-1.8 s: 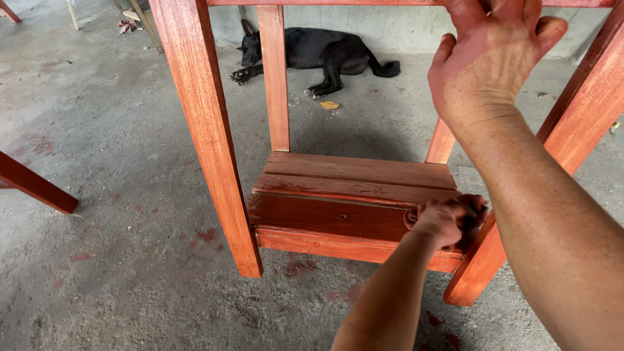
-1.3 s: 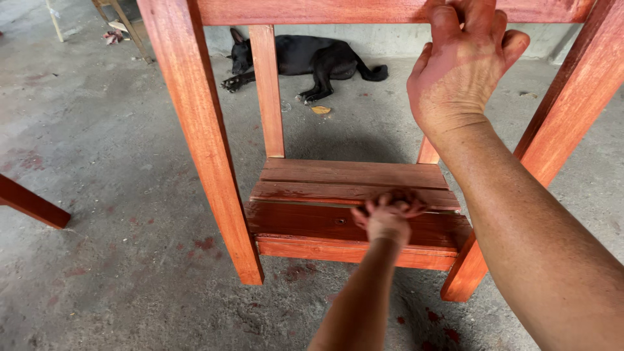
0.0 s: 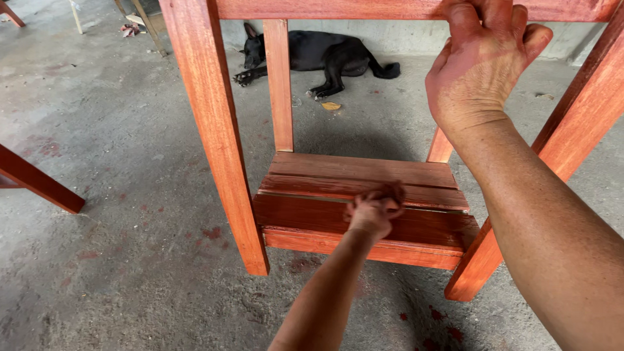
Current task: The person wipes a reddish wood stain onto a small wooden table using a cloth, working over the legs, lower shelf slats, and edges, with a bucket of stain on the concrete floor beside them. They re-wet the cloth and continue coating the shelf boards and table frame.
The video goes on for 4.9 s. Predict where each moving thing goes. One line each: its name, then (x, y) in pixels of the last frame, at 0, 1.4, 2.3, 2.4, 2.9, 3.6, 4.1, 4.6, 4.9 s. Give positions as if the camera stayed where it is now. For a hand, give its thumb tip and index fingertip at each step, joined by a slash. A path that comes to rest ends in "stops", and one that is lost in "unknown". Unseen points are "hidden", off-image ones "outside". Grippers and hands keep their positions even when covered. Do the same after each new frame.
red-stained cloth rag: (382, 199) (465, 223) (276, 177) (301, 174) (451, 195) (404, 186) (272, 174) (267, 173) (334, 178)
left hand: (383, 220)/(398, 211) (451, 235)/(465, 223) (281, 180)/(285, 177) (311, 180)/(309, 178) (457, 216)/(469, 205) (391, 196)/(400, 179) (272, 183)/(273, 175) (274, 184)/(273, 172) (341, 194)/(343, 184)
right hand: (462, 56)/(443, 26) (481, 54)/(457, 27) (473, 65)/(453, 37) (473, 61)/(450, 38) (472, 65)/(459, 48) (479, 63)/(466, 46) (482, 66)/(467, 49) (483, 73)/(471, 64) (474, 68)/(468, 68)

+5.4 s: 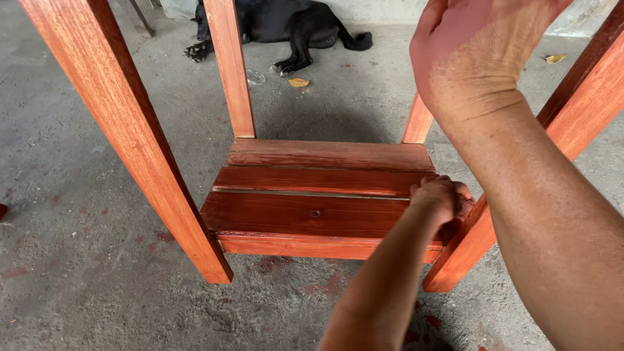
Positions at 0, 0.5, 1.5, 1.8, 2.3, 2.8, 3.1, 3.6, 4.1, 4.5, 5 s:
red-stained cloth rag: (454, 201) (407, 193) (456, 203) (411, 197) (361, 195) (392, 199) (370, 194) (397, 199) (386, 198) (386, 199) (368, 197)
left hand: (455, 202)/(462, 196) (389, 179)/(388, 172) (459, 199)/(456, 187) (394, 178)/(387, 176) (404, 197)/(404, 196) (449, 203)/(446, 199) (422, 184)/(419, 176) (463, 185)/(464, 178) (461, 192)/(454, 185) (444, 196)/(442, 179) (411, 188)/(405, 188)
right hand: (459, 21)/(453, 24) (458, 20)/(453, 26) (461, 31)/(454, 25) (466, 31)/(457, 23) (466, 31)/(457, 31) (441, 18)/(441, 32) (446, 30)/(439, 26) (452, 28)/(443, 15) (443, 27)/(435, 16) (438, 25)/(434, 14) (460, 30)/(452, 18)

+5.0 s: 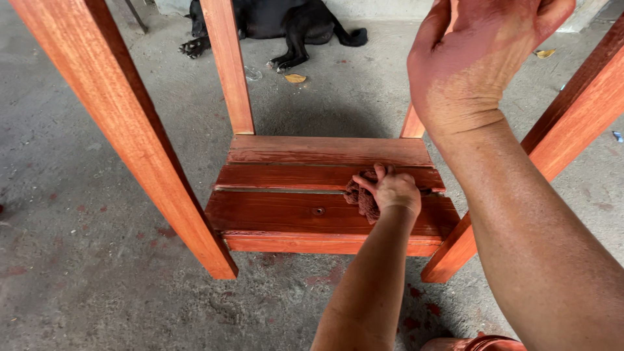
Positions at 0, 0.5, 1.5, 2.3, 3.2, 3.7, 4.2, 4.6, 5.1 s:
red-stained cloth rag: (366, 193) (320, 191) (232, 191) (256, 185) (327, 191) (296, 187) (306, 183) (298, 178) (294, 178)
left hand: (407, 183)/(402, 184) (358, 180)/(351, 179) (278, 182)/(268, 172) (264, 188)/(256, 178) (323, 206)/(316, 154) (257, 170)/(252, 169) (256, 179)/(259, 175) (241, 181)/(236, 167) (234, 175)/(228, 165)
right hand: (456, 30)/(450, 19) (467, 29)/(463, 34) (477, 28)/(469, 33) (460, 44)/(451, 24) (458, 38)/(463, 19) (455, 36)/(470, 22) (458, 34)/(464, 35) (459, 29)/(463, 16) (459, 35)/(463, 33)

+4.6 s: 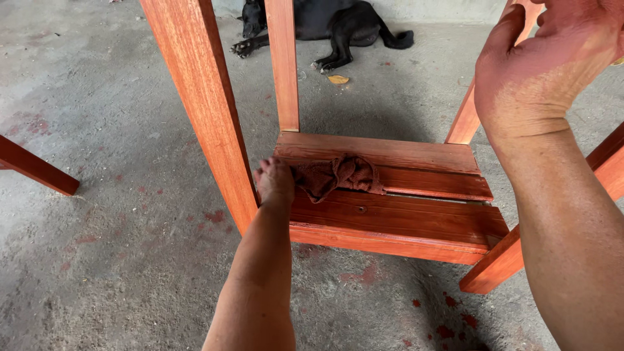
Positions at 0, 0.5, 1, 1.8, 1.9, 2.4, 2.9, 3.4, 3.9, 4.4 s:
red-stained cloth rag: (335, 176) (332, 176) (334, 176) (335, 177) (333, 176) (341, 178) (360, 175) (409, 185) (482, 226) (491, 223)
left hand: (281, 176)/(278, 162) (276, 169)/(271, 159) (284, 168)/(284, 167) (276, 166)/(276, 166) (275, 171)/(273, 168) (306, 176)/(307, 177) (367, 190)/(351, 173) (412, 195)/(412, 170) (529, 210)/(535, 202) (478, 239)/(501, 222)
right hand: (520, 33)/(527, 19) (520, 39)/(526, 37) (515, 45)/(512, 37) (517, 40)/(524, 35) (521, 43)/(520, 31) (521, 50)/(517, 38) (519, 46)/(519, 36) (514, 44)/(513, 32) (510, 41)/(514, 41) (518, 38)/(518, 34)

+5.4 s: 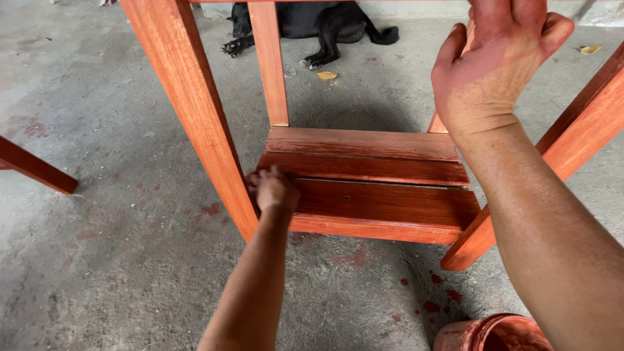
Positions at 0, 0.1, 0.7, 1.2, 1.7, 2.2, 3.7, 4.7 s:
red-stained cloth rag: (263, 181) (277, 195) (413, 201) (267, 180) (347, 196) (451, 188) (266, 164) (334, 169)
left hand: (286, 182)/(275, 172) (311, 195)/(300, 179) (424, 212)/(407, 184) (298, 179)/(279, 183) (367, 203)/(346, 188) (459, 196)/(455, 165) (277, 166)/(260, 161) (361, 159)/(354, 149)
right hand: (472, 52)/(468, 25) (469, 47)/(465, 29) (476, 48)/(470, 31) (475, 53)/(471, 32) (468, 47)/(467, 32) (466, 41)/(471, 18) (480, 48)/(474, 11) (471, 44)/(461, 5)

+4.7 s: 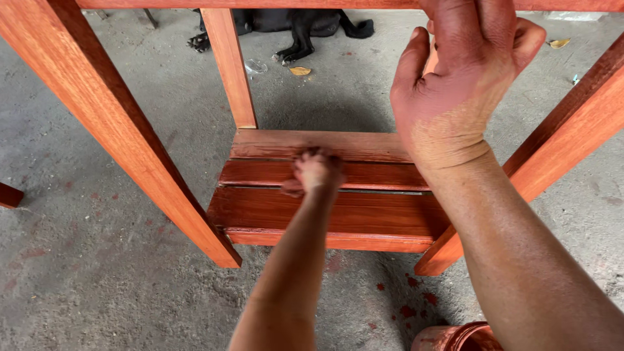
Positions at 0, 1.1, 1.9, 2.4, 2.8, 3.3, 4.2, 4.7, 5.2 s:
red-stained cloth rag: (308, 174) (383, 165) (311, 173) (299, 196) (291, 217) (303, 258) (277, 267) (272, 277) (272, 274)
left hand: (336, 163)/(328, 153) (379, 160)/(371, 143) (288, 164)/(303, 148) (264, 177)/(296, 166) (268, 210)/(288, 193) (294, 246)/(307, 248) (271, 250)/(281, 254) (266, 256)/(273, 258) (267, 253)/(276, 250)
right hand: (432, 56)/(417, 15) (425, 69)/(417, 2) (407, 133)/(413, 106) (341, 222)/(325, 209) (340, 224)/(333, 222) (344, 213)/(347, 216) (284, 242)/(280, 244) (279, 252)/(274, 253) (277, 249)/(270, 249)

